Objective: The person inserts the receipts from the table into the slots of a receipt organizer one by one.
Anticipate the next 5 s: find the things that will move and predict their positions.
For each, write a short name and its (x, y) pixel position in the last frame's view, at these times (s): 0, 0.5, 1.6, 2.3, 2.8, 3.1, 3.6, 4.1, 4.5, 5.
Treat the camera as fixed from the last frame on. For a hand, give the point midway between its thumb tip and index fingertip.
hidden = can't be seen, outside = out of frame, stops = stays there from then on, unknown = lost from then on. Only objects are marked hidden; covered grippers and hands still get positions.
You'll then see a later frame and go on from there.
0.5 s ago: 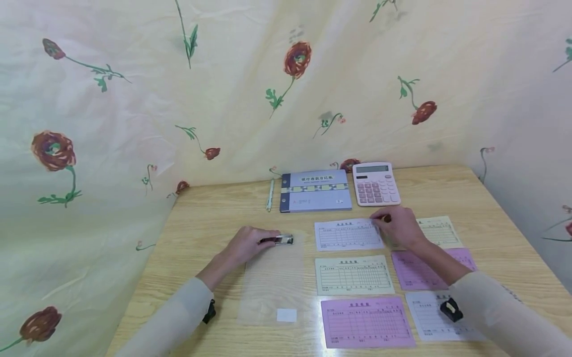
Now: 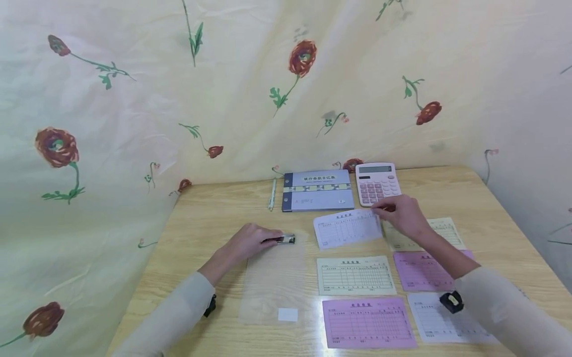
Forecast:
white receipt: (348, 229) (335, 219) (290, 273) (285, 273) (284, 271) (284, 271) (284, 269) (280, 264) stops
right hand: (382, 211) (372, 203) (318, 244) (309, 243) (309, 241) stops

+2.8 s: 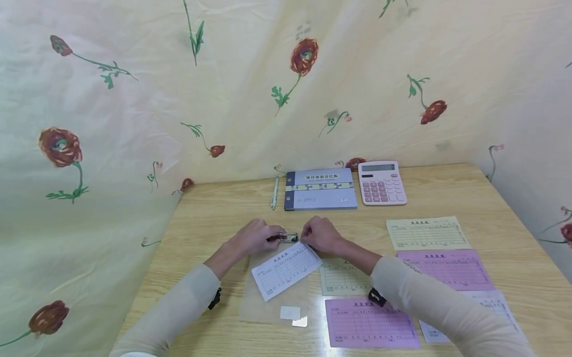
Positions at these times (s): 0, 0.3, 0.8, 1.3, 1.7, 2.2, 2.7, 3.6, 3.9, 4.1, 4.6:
white receipt: (286, 271) (286, 270) (285, 268) (282, 264) stops

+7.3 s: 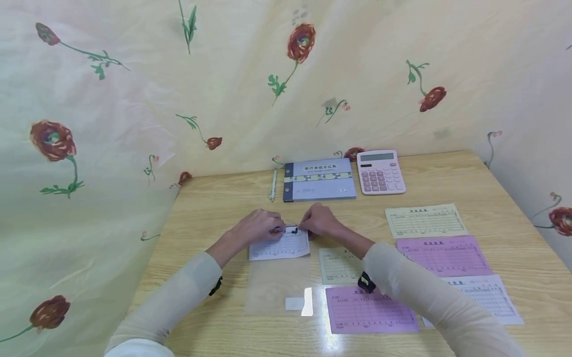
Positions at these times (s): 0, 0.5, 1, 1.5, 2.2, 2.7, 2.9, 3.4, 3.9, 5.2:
pale green receipt: (341, 267) (341, 267) (341, 267) (341, 267) (341, 267) (341, 267) (341, 267) (341, 267) (367, 270) (321, 263)
right hand: (309, 227) (310, 227) (309, 228) (309, 228) (331, 215) (368, 218) (378, 230) (388, 246) (386, 250) (345, 234)

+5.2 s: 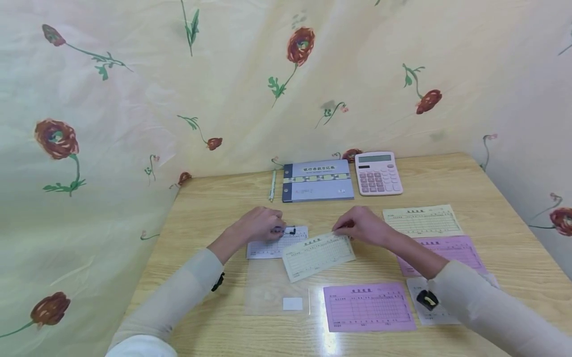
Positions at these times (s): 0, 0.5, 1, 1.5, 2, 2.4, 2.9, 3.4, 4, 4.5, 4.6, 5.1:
pale green receipt: (318, 256) (297, 262) (290, 261) (285, 256) (284, 256) (284, 255) (281, 251) (279, 248) stops
right hand: (343, 234) (321, 238) (311, 236) (308, 234) (308, 234) (307, 234) (307, 233) stops

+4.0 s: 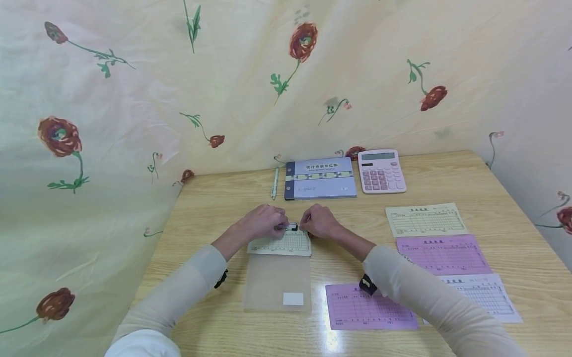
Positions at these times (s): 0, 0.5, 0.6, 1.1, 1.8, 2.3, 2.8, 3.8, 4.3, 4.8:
right hand: (309, 227) (309, 227) (309, 227) (310, 227) (311, 227) (326, 216) (360, 232) (393, 286) stops

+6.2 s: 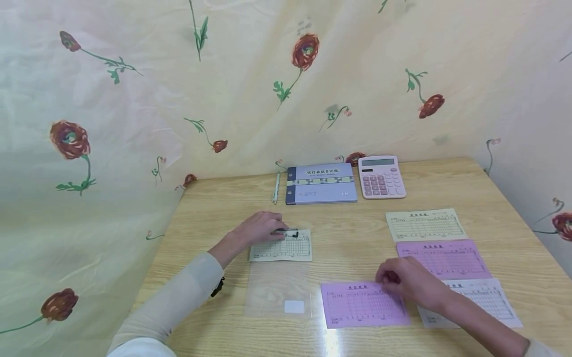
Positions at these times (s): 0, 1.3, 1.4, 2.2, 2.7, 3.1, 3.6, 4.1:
pink receipt: (365, 304) (311, 273) (308, 271) (289, 259) (286, 255) stops
right hand: (388, 286) (336, 251) (333, 249) (313, 239) stops

